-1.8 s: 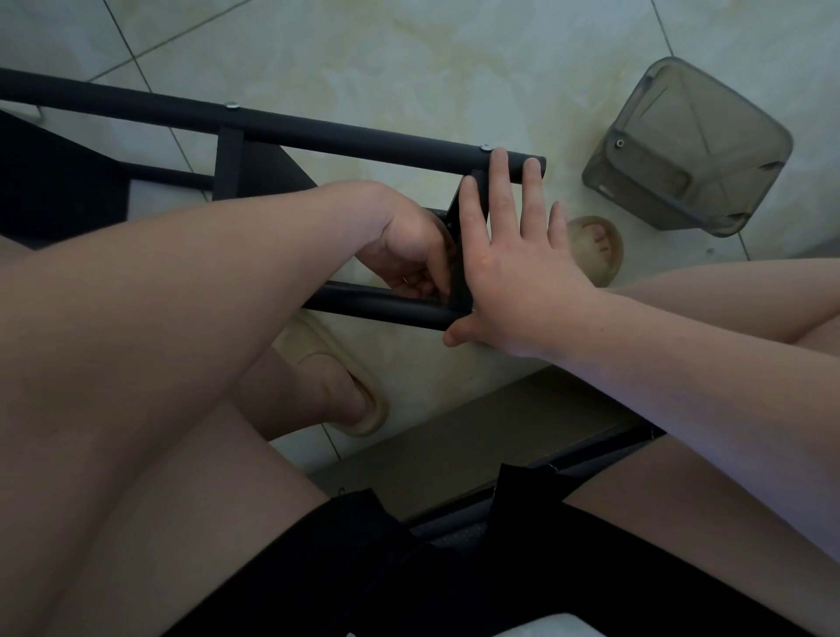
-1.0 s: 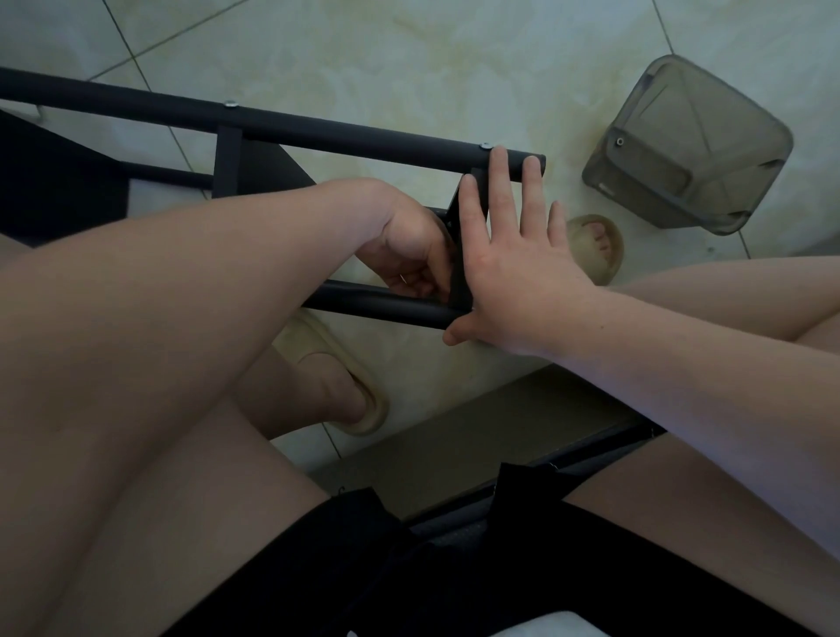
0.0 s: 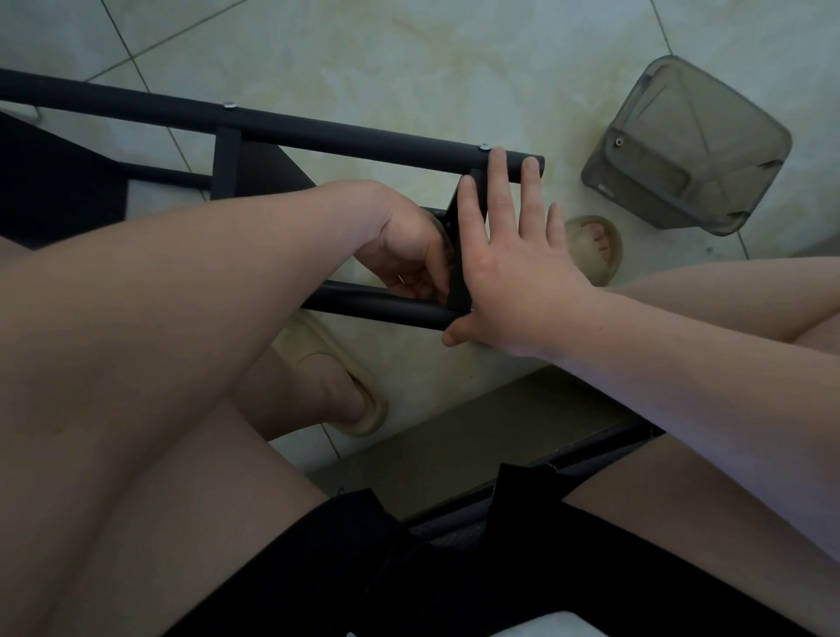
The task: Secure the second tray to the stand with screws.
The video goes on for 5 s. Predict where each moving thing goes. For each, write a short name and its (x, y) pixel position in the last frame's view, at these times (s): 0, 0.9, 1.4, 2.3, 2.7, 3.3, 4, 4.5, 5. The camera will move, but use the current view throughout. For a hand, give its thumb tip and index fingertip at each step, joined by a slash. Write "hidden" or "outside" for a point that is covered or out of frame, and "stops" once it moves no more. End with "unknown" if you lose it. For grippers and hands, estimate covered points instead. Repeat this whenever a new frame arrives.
black metal stand with trays: (241, 171) (235, 141) (254, 136) (293, 117) (287, 83) stops
left hand: (441, 293)/(459, 297) (350, 194)/(341, 158) (313, 7)/outside outside outside (692, 12)/outside (617, 121)/(608, 128) (623, 121)/(617, 132) (617, 139)/(618, 137)
right hand: (431, 334)/(471, 170) (470, 157)/(491, 79) (451, 60)/outside outside outside (753, 23)/outside (623, 151)/(620, 121) (625, 146)/(619, 145) (619, 165)/(616, 158)

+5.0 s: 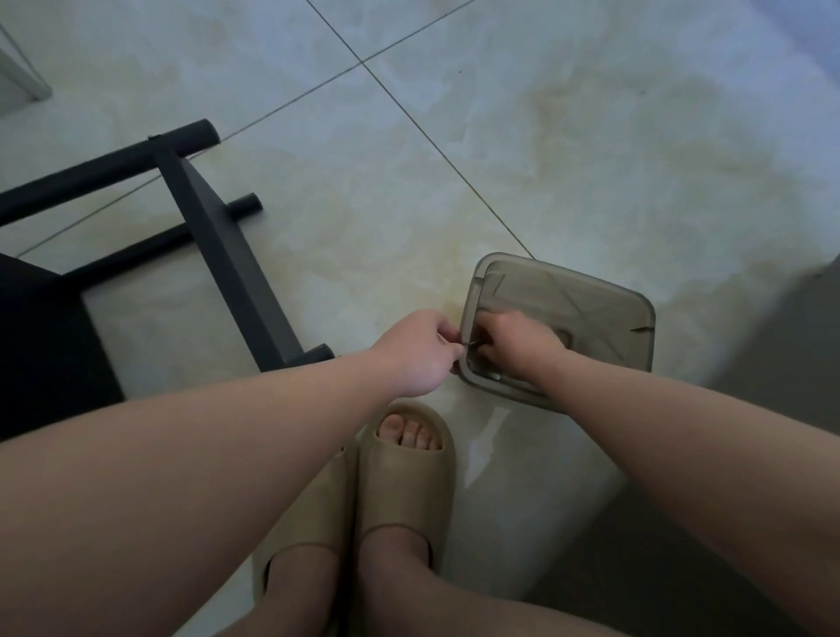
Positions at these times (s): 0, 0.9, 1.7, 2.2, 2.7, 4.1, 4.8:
black metal stand with trays: (59, 341) (59, 341) (59, 341) (45, 339) (40, 348) (31, 356) (34, 330)
long silver screw: (472, 344) (441, 144) (318, 285) (276, 332) (288, 391) (278, 378) hidden
left hand: (462, 346)/(460, 348) (278, 365)/(280, 333) (105, 385)/(129, 383) (249, 334)/(274, 365) (272, 337)/(278, 365) (265, 332)/(261, 355) (426, 363)/(424, 333)
right hand: (486, 346)/(482, 335) (502, 186)/(454, 198) (276, 316)/(250, 323) (311, 341)/(279, 344) (315, 396)/(296, 393) (279, 382)/(298, 379) (498, 368)/(500, 290)

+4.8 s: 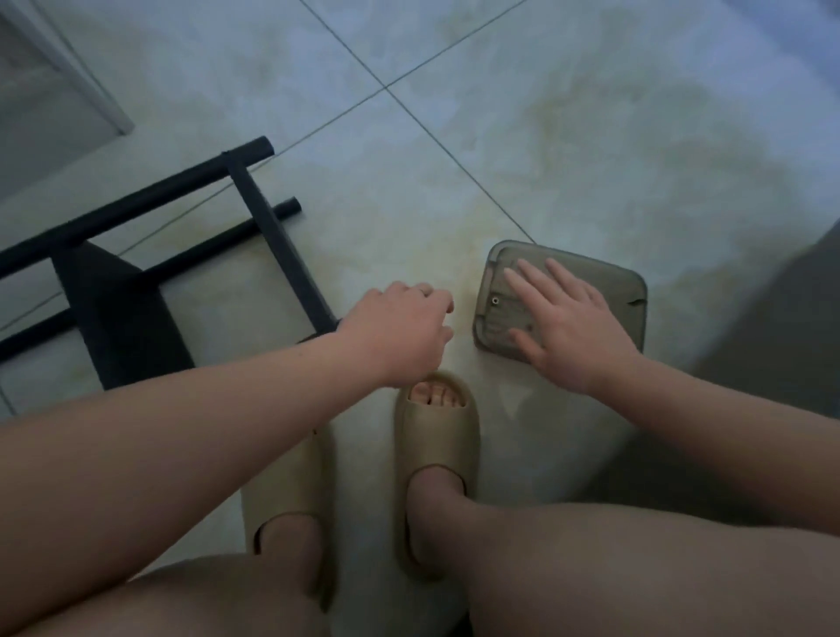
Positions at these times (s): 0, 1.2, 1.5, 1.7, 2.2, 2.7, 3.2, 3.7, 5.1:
black metal stand with trays: (118, 328) (118, 328) (118, 328) (118, 328) (118, 328) (136, 324) (167, 314) (168, 304) (168, 305)
small silver nut: (495, 299) (504, 302) (504, 285) (460, 258) (266, 303) (293, 323) (316, 341) (336, 357) hidden
left hand: (450, 322)/(447, 302) (480, 316)/(484, 314) (452, 293)/(452, 303) (409, 251)/(422, 285) (266, 260)/(279, 285) (301, 300)/(306, 310) (335, 351)/(315, 359) (299, 351)/(326, 339) (342, 347)/(346, 349)
right hand: (509, 330)/(509, 267) (504, 309)/(506, 304) (507, 286)/(508, 283) (468, 263)/(466, 254) (306, 288)/(295, 274) (323, 357)/(314, 303) (332, 387)/(327, 310) (321, 373)/(304, 262) (323, 374)/(304, 265)

